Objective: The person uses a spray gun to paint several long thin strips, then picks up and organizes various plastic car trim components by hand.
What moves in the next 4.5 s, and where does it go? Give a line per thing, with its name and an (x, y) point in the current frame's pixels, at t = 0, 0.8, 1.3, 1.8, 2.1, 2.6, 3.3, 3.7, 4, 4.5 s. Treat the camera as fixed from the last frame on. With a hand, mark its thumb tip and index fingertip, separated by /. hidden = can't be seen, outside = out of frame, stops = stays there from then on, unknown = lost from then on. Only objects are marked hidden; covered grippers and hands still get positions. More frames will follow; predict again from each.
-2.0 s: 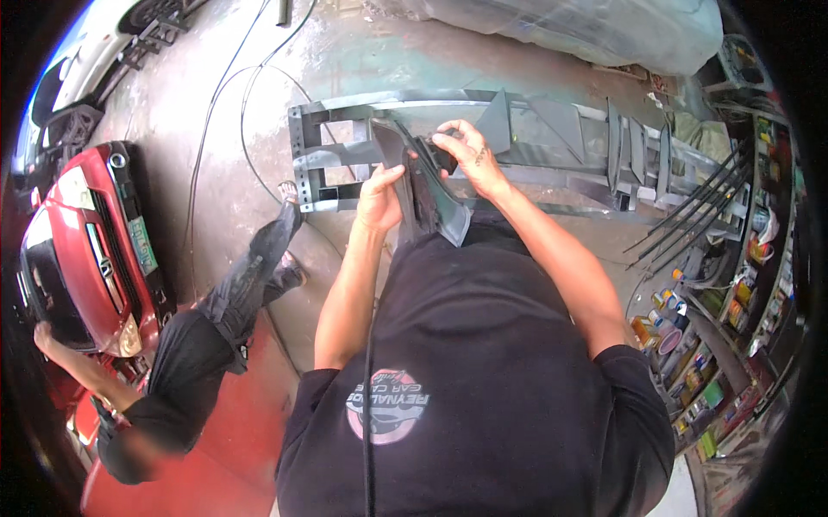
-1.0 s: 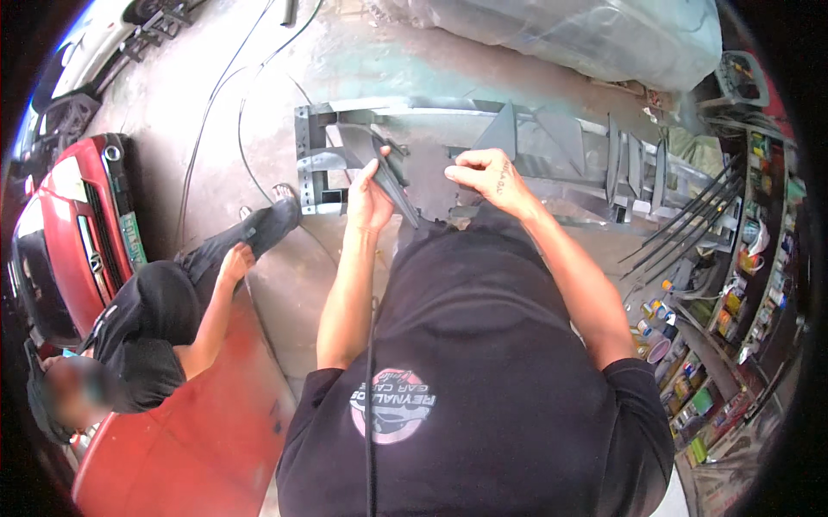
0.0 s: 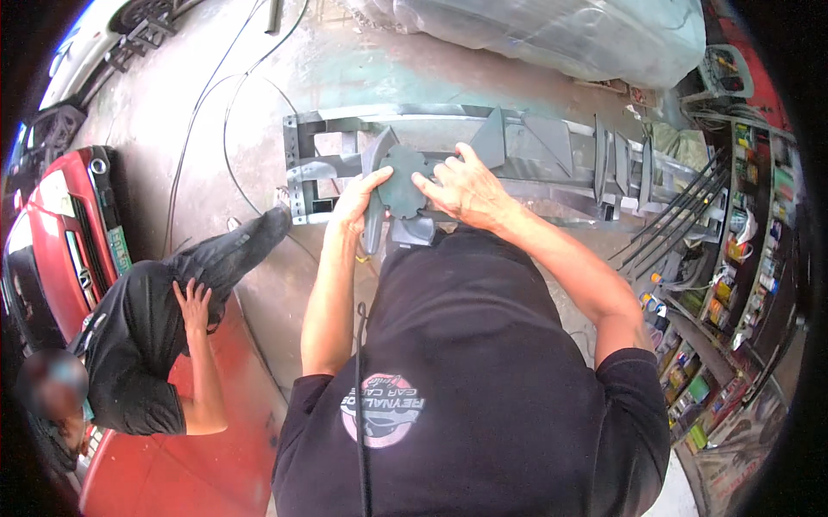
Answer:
round gray scalloped cover: (402, 181) (423, 133) stops
curved gray trim piece: (411, 230) (390, 225) (390, 225) (397, 205) (395, 212) (395, 157) (358, 141) stops
curved gray trim piece: (375, 174) (355, 187) (348, 190) (349, 181) (341, 184) (320, 165) (309, 194) (307, 192) (321, 189) (457, 170)
left hand: (388, 169)/(394, 175) (365, 185)/(371, 195) (355, 188)/(364, 194) (355, 178)/(367, 176) (350, 180)/(358, 172) (336, 169)/(329, 154) (323, 195)/(316, 181) (324, 194)/(316, 176) (337, 196)/(331, 177) (464, 181)/(468, 169)
right hand: (437, 197)/(419, 178) (440, 127)/(442, 132) (446, 128)/(453, 131) (401, 189)/(415, 190) (403, 209)/(410, 204) (408, 165)/(416, 169) (365, 148)/(378, 144) (387, 156)/(396, 156) (380, 190)/(383, 189) (478, 195)/(483, 187)

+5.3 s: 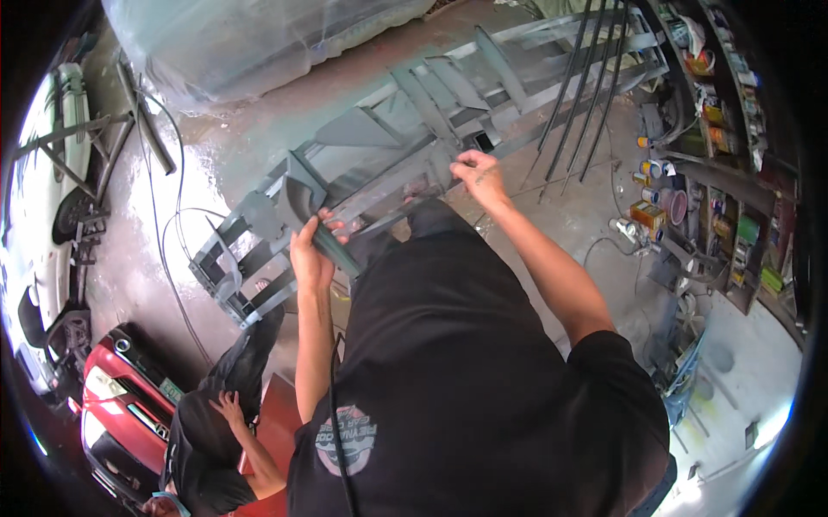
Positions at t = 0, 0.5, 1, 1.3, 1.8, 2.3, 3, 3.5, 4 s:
curved gray trim piece: (305, 212) (321, 209) (322, 205) (316, 203) (313, 232) (209, 284) (211, 254) (202, 268) (202, 268)
small gray plastic cap: (444, 168) (492, 145) stops
small dark rectangular trim piece: hidden hidden (509, 147) (518, 144) (346, 233) (293, 276) (274, 284) (266, 278) (283, 277)
left hand: (315, 218)/(319, 209) (339, 221)/(341, 217) (340, 216)/(342, 213) (325, 217)/(338, 211) (322, 242)/(327, 230) (219, 292)/(212, 290) (221, 265)/(209, 264) (222, 282)/(216, 276) (294, 291)/(293, 291)
right hand: (452, 166)/(454, 164) (501, 149)/(506, 144) (503, 151)/(510, 145) (505, 140)/(509, 137) (323, 225)/(331, 226) (271, 273)/(276, 265) (272, 281)/(261, 271) (264, 280)/(255, 251) (281, 273)/(278, 254)

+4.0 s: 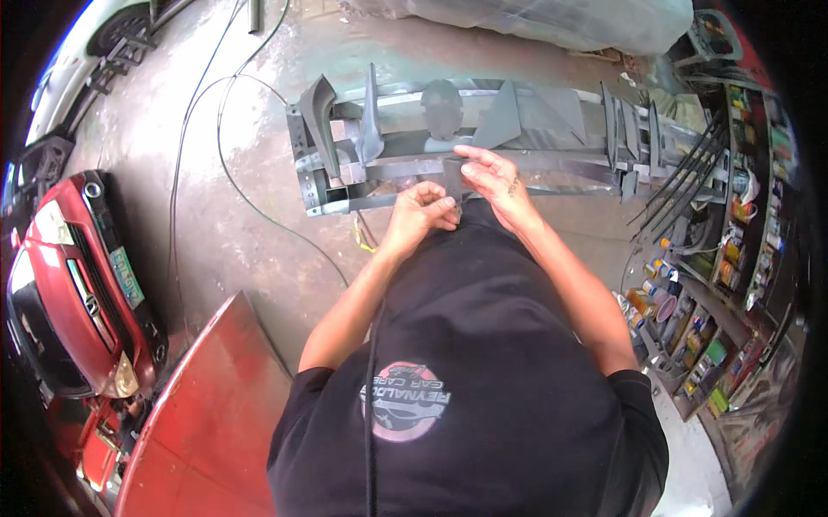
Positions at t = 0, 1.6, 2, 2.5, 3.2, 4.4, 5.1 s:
small dark rectangular trim piece: (454, 177) (512, 184) (441, 202) (362, 202) (366, 200) (372, 201) (374, 199)
left hand: (450, 199)/(444, 198) (497, 207)/(492, 207) (442, 217)/(441, 217) (364, 215)/(364, 214) (367, 213)/(370, 214) (369, 207)/(372, 208) (372, 205)/(373, 207)
right hand: (466, 172)/(458, 152) (511, 196)/(512, 190) (478, 201)/(468, 193) (484, 198)/(475, 192) (469, 196)/(461, 191) (450, 206)/(444, 200) (453, 205)/(446, 199)

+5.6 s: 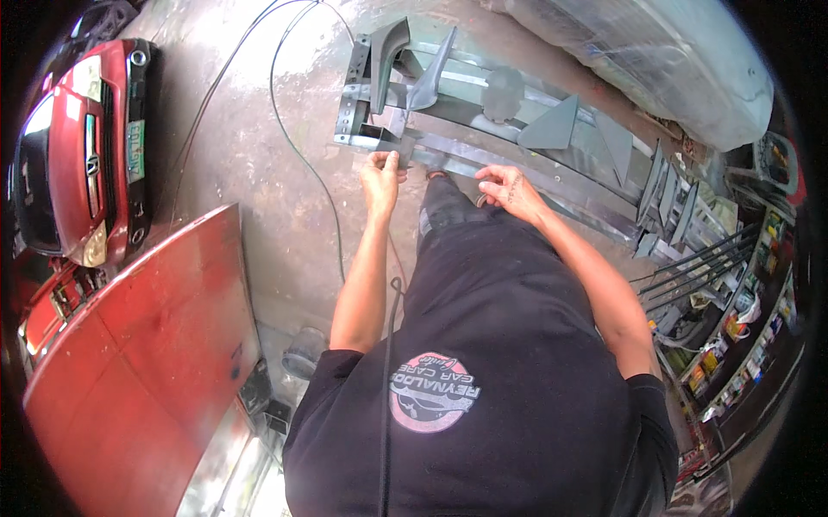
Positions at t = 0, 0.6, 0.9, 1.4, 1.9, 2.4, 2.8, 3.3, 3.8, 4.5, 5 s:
curved gray trim piece: (430, 78) (430, 78) (430, 78) (430, 78) (437, 74) (440, 88) (450, 69) stops
left hand: (395, 153)/(396, 158) (399, 150)/(395, 157) (383, 132)/(381, 136) (419, 99)/(405, 97) (434, 100)/(420, 88) (415, 85)/(417, 62) (446, 86)/(437, 77) (450, 89)/(443, 76) (437, 83)/(432, 76) (380, 74)/(367, 64) (372, 74)/(358, 65)
right hand: (484, 187)/(479, 181) (486, 189)/(481, 182) (488, 187)/(484, 180) (492, 183)/(487, 176) (492, 178)/(488, 169) (483, 119)/(483, 110) (461, 108)/(457, 107) (451, 124)/(462, 108) (454, 137)/(463, 111) (464, 155)/(465, 135) (465, 161)/(463, 144)

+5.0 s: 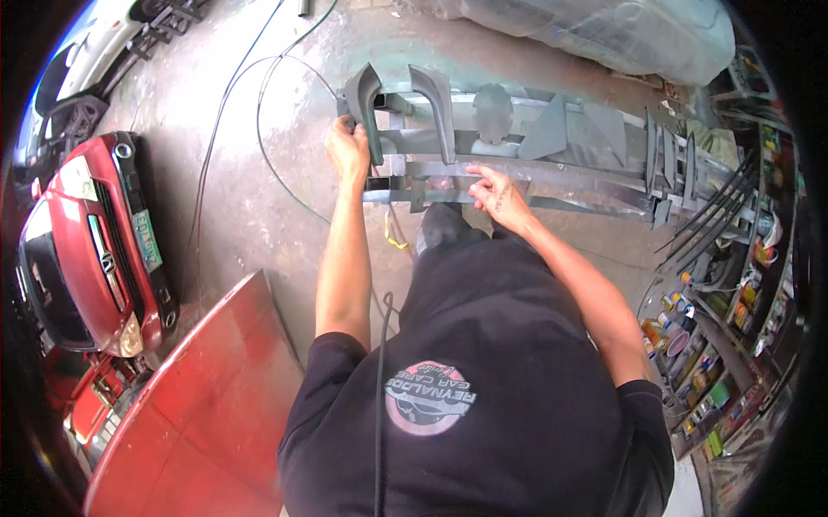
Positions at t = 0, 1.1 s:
left hand: (363, 125)/(347, 118) (472, 178)/(474, 167)
right hand: (475, 189)/(469, 172) (512, 246)/(511, 243)

